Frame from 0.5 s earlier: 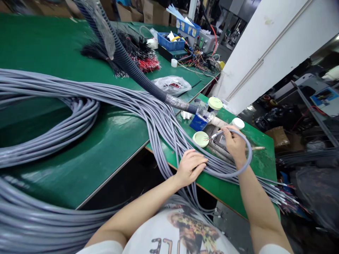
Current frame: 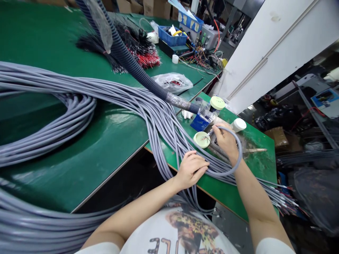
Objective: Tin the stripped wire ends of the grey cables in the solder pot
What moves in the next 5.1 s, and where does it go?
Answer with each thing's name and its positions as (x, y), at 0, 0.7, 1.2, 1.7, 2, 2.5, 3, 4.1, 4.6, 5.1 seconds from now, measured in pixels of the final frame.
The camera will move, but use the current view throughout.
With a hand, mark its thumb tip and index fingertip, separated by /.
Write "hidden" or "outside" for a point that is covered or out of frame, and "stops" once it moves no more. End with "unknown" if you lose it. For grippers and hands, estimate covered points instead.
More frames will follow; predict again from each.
grey cable with stripped ends: (240, 151) (244, 149) (252, 150) (249, 148) (266, 180) (213, 192) (213, 195) (227, 206) hidden hidden
right hand: (214, 127)/(212, 128) (221, 127)/(219, 128) (242, 132)/(240, 133) (240, 133)/(238, 134) (245, 151)/(241, 148) (220, 207)/(209, 202) (220, 211)/(208, 205) (228, 210)/(224, 213) outside (236, 213)/(227, 208)

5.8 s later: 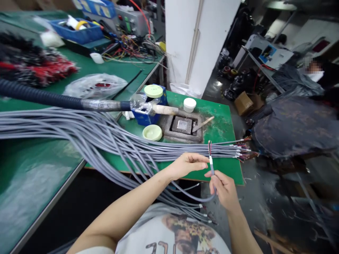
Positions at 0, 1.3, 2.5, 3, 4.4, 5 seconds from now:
grey cable with stripped ends: (214, 189) (191, 191) (188, 197) (187, 197) (189, 195) (188, 191)
left hand: (206, 166)/(210, 161) (179, 179)/(178, 180) (178, 166)/(179, 166) (176, 161)/(178, 167) (177, 163)/(177, 164) (176, 162)/(176, 162)
right hand: (212, 177)/(206, 177) (190, 183)/(185, 185) (188, 172)/(185, 180) (185, 173)/(182, 181) (184, 171)/(182, 180) (184, 169)/(182, 177)

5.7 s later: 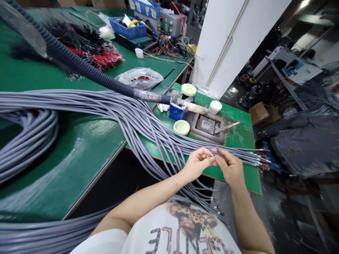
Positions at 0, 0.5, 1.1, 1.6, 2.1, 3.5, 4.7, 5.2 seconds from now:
grey cable with stripped ends: (225, 173) (219, 177) (207, 158) (206, 157) (219, 162) (206, 160) (216, 165) (214, 166)
left hand: (216, 157)/(212, 158) (196, 147)/(193, 142) (187, 148)/(190, 147) stops
right hand: (215, 157)/(213, 151) (202, 142)/(204, 149) (183, 124)/(186, 126) (182, 124)/(185, 126) (210, 123)/(211, 125) (184, 124)/(186, 127) (209, 124)/(211, 127) (207, 126)/(211, 133)

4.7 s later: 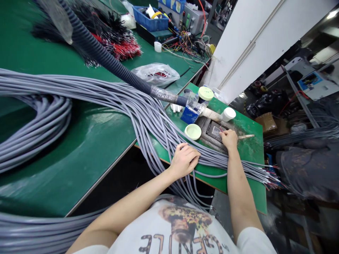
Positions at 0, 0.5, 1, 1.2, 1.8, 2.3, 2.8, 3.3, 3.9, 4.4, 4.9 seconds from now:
grey cable with stripped ends: (222, 176) (226, 183) (228, 196) (233, 192) (230, 196) (227, 197) (221, 185) (212, 186) (242, 146) (230, 139) (227, 139)
left hand: (198, 157)/(201, 156) (199, 157)/(201, 155) (216, 154)/(215, 151) (213, 153)/(214, 152) (217, 157)/(225, 155) (216, 168)/(218, 171) (205, 160)/(211, 162) (200, 154)/(203, 159) (201, 168)/(207, 165) (201, 167)/(204, 164) (201, 166)/(204, 164)
right hand: (220, 132)/(221, 135) (224, 137)/(225, 145) (218, 152)/(219, 160) (223, 157)/(216, 151) (220, 164)/(218, 150) (214, 151)/(214, 157) (220, 158)/(215, 156) (206, 170)/(198, 167) (220, 126)/(215, 125) (208, 120)/(205, 120) (206, 119)/(203, 120)

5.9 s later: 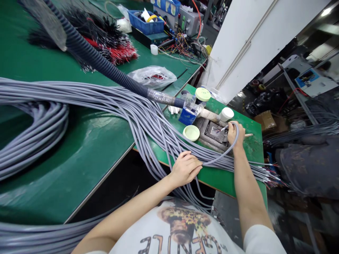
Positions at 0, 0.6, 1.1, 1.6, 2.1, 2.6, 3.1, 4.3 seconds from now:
grey cable with stripped ends: (236, 139) (247, 157) (200, 195) (200, 191) (201, 196) (202, 203) (252, 223) hidden
left hand: (200, 168)/(203, 165) (201, 168)/(204, 166) (201, 169)/(201, 178) (201, 173)/(202, 182) (201, 173)/(207, 173) (202, 173)/(207, 167) (217, 178)/(221, 169) (226, 174)/(226, 169)
right hand: (230, 124)/(228, 124) (232, 137)/(228, 133) (204, 201)/(191, 197) (203, 199)/(191, 197) (202, 199)/(192, 196) (200, 199)/(193, 196) (255, 218)/(249, 207) (284, 201)/(275, 193)

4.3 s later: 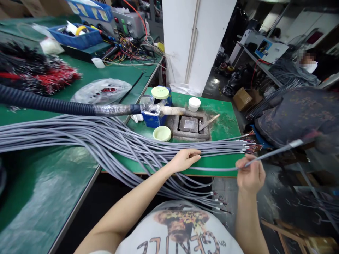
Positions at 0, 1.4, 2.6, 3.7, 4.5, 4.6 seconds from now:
grey cable with stripped ends: (249, 164) (196, 177) (190, 174) (198, 181) (203, 154) (203, 153)
left hand: (201, 158)/(203, 153) (179, 153)/(180, 153) (176, 151)/(176, 152) (162, 150)/(163, 152) (168, 157)/(172, 155) (168, 157)/(172, 155)
right hand: (251, 161)/(244, 157) (192, 171)/(192, 183) (187, 169)/(188, 180) (177, 146)/(179, 149) (166, 130)/(166, 131) (165, 130)/(166, 131)

